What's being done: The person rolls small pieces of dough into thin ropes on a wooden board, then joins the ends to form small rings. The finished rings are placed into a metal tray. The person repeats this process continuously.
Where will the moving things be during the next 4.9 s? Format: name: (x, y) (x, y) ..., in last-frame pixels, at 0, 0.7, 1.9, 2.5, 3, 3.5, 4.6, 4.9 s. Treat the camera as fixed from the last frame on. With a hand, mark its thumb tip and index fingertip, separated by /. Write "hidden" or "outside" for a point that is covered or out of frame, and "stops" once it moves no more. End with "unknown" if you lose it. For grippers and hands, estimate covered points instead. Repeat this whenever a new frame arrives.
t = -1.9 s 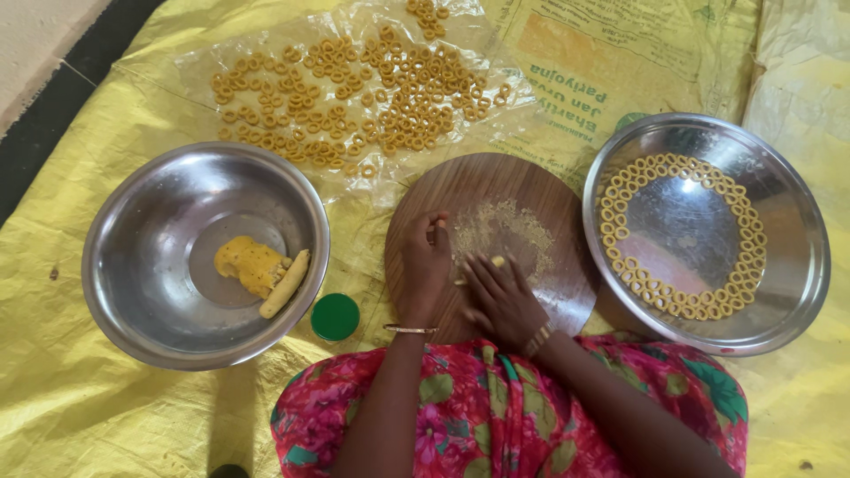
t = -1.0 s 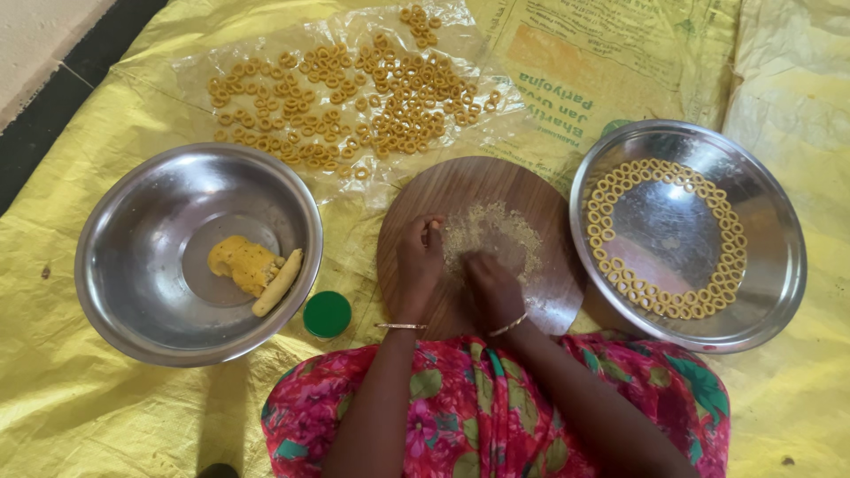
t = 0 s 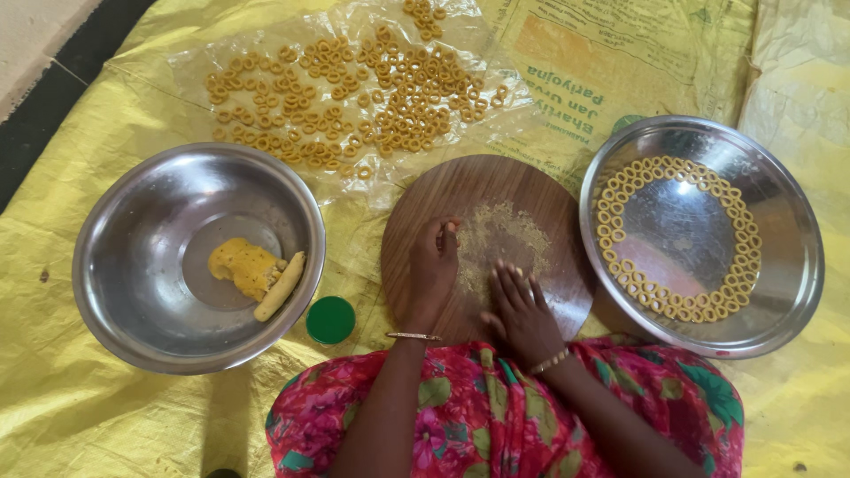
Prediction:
long yellow dough rope: hidden (498, 280) (498, 255) (496, 252) (496, 250) (492, 271) (487, 253) (497, 271)
right hand: (482, 313)/(495, 268) (471, 326)/(487, 279) (451, 287)/(460, 245) (448, 278)/(456, 235) (449, 274)/(453, 231) (466, 319)/(475, 271) (476, 270)/(489, 224) (493, 315)/(503, 267)

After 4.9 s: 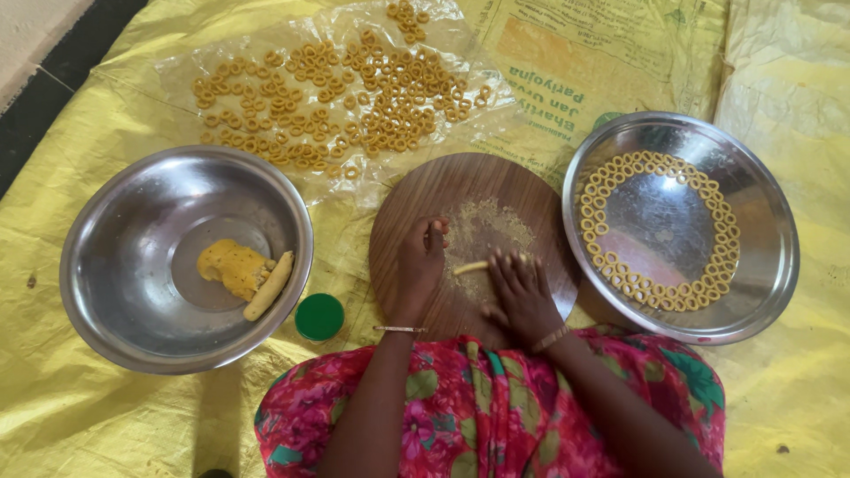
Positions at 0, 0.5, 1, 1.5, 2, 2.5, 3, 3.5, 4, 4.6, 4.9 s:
long yellow dough rope: (486, 264) (491, 262) (493, 234) (495, 240) (489, 264) (486, 241) (483, 224) (489, 250) (486, 260) (481, 262) (491, 251)
left hand: (439, 222)/(444, 221) (436, 224)/(441, 221) (433, 224)/(440, 224) (438, 226)/(445, 223) (439, 226)/(444, 223) (436, 225)/(442, 221) (433, 224)/(440, 222) (435, 223)/(441, 219) (429, 222)/(431, 216) (425, 269)/(428, 252) (437, 258)/(443, 249)
right hand: (483, 307)/(492, 260) (482, 307)/(506, 255) (484, 245)/(513, 198) (487, 256)/(513, 207) (474, 319)/(500, 263) (454, 270)/(476, 220) (438, 237)/(462, 188) (433, 295)/(447, 244) (427, 319)/(431, 273) (520, 257)/(520, 247) (539, 245)/(536, 233)

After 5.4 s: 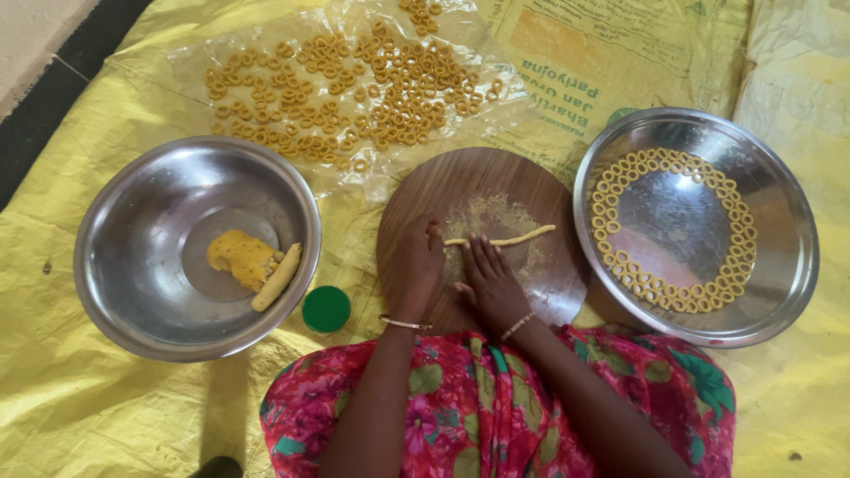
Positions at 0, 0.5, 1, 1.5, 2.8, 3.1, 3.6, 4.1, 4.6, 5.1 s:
right hand: (459, 284)/(469, 245) (447, 285)/(454, 240) (449, 253)/(451, 213) (436, 265)/(443, 222) (424, 286)/(433, 243) (427, 284)/(434, 242) (426, 291)/(432, 255) (425, 307)/(429, 266) (429, 274)/(434, 234) (434, 281)/(443, 238)

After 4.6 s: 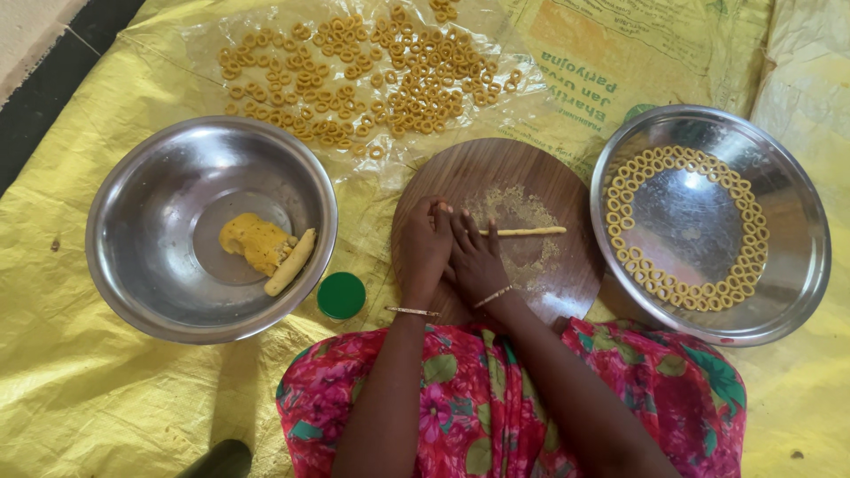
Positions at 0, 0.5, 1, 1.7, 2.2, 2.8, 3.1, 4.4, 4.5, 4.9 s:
long yellow dough rope: (510, 232) (511, 233) (509, 231) (505, 232) (509, 228) (512, 234) (513, 230) (515, 244) (517, 248) (518, 239)
left hand: (444, 204)/(441, 200) (442, 206)/(441, 200) (443, 206)/(441, 201) (473, 257)/(466, 242) (454, 233)/(453, 226) (452, 228)/(450, 222) (454, 226)/(451, 221) (448, 224)/(444, 213) stops
right hand: (438, 262)/(444, 222) (443, 269)/(454, 226) (485, 255)/(480, 224) (539, 238)/(539, 220) (472, 251)/(480, 213) (464, 271)/(473, 229) (466, 258)/(473, 218) (470, 286)/(484, 242) (471, 296)/(487, 252) (470, 276)/(486, 232)

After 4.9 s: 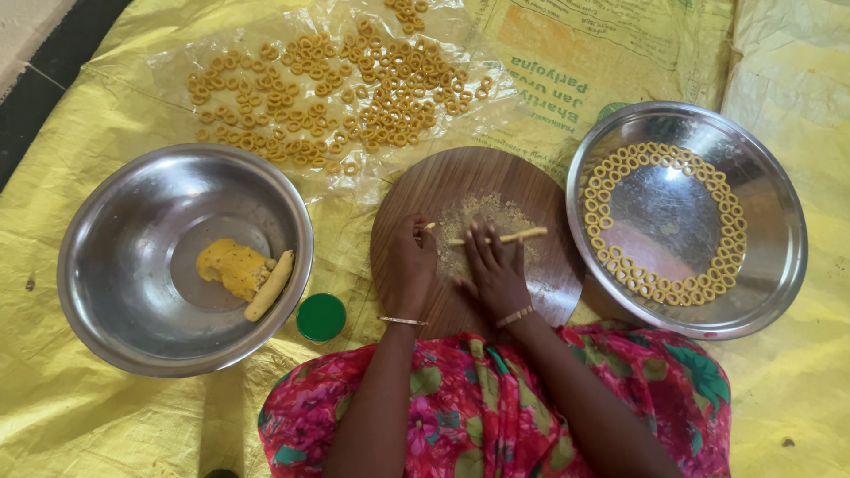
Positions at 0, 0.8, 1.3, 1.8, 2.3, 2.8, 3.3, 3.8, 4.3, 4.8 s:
right hand: (454, 278)/(467, 233) (460, 272)/(475, 229) (462, 284)/(478, 237) (482, 291)/(491, 250) (466, 265)/(482, 221) (473, 253)/(488, 212) (474, 247)/(489, 206) (478, 247)/(496, 206) (482, 256)/(499, 215) (485, 272)/(505, 229)

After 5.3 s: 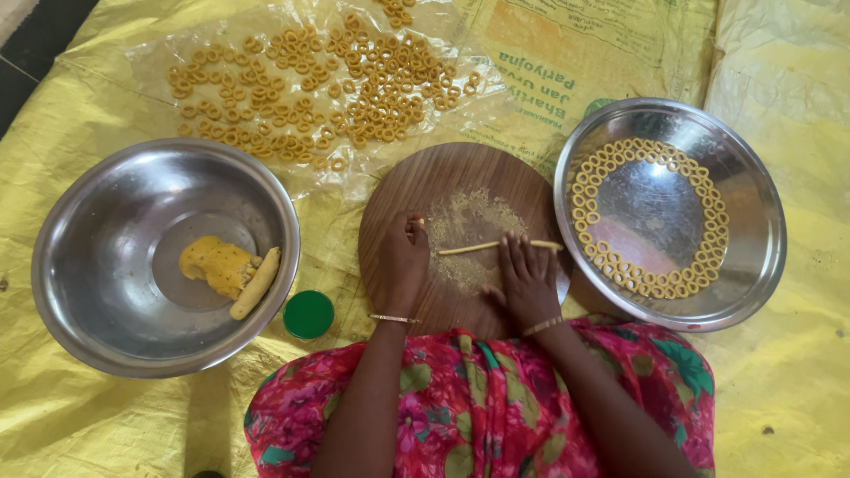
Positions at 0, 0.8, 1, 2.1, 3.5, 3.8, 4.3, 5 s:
left hand: (421, 226)/(418, 218) (417, 226)/(416, 217) (419, 227)/(418, 220) (417, 225)/(415, 218) (419, 225)/(420, 214) (432, 228)/(434, 209) (424, 232)/(421, 217) (454, 241)/(468, 248)
right hand: (483, 287)/(503, 241) (487, 246)/(511, 203) (489, 291)/(513, 243) (491, 281)/(524, 230) (522, 221)/(518, 211) (458, 261)/(450, 247) (465, 227)/(465, 223) (487, 243)/(486, 239)

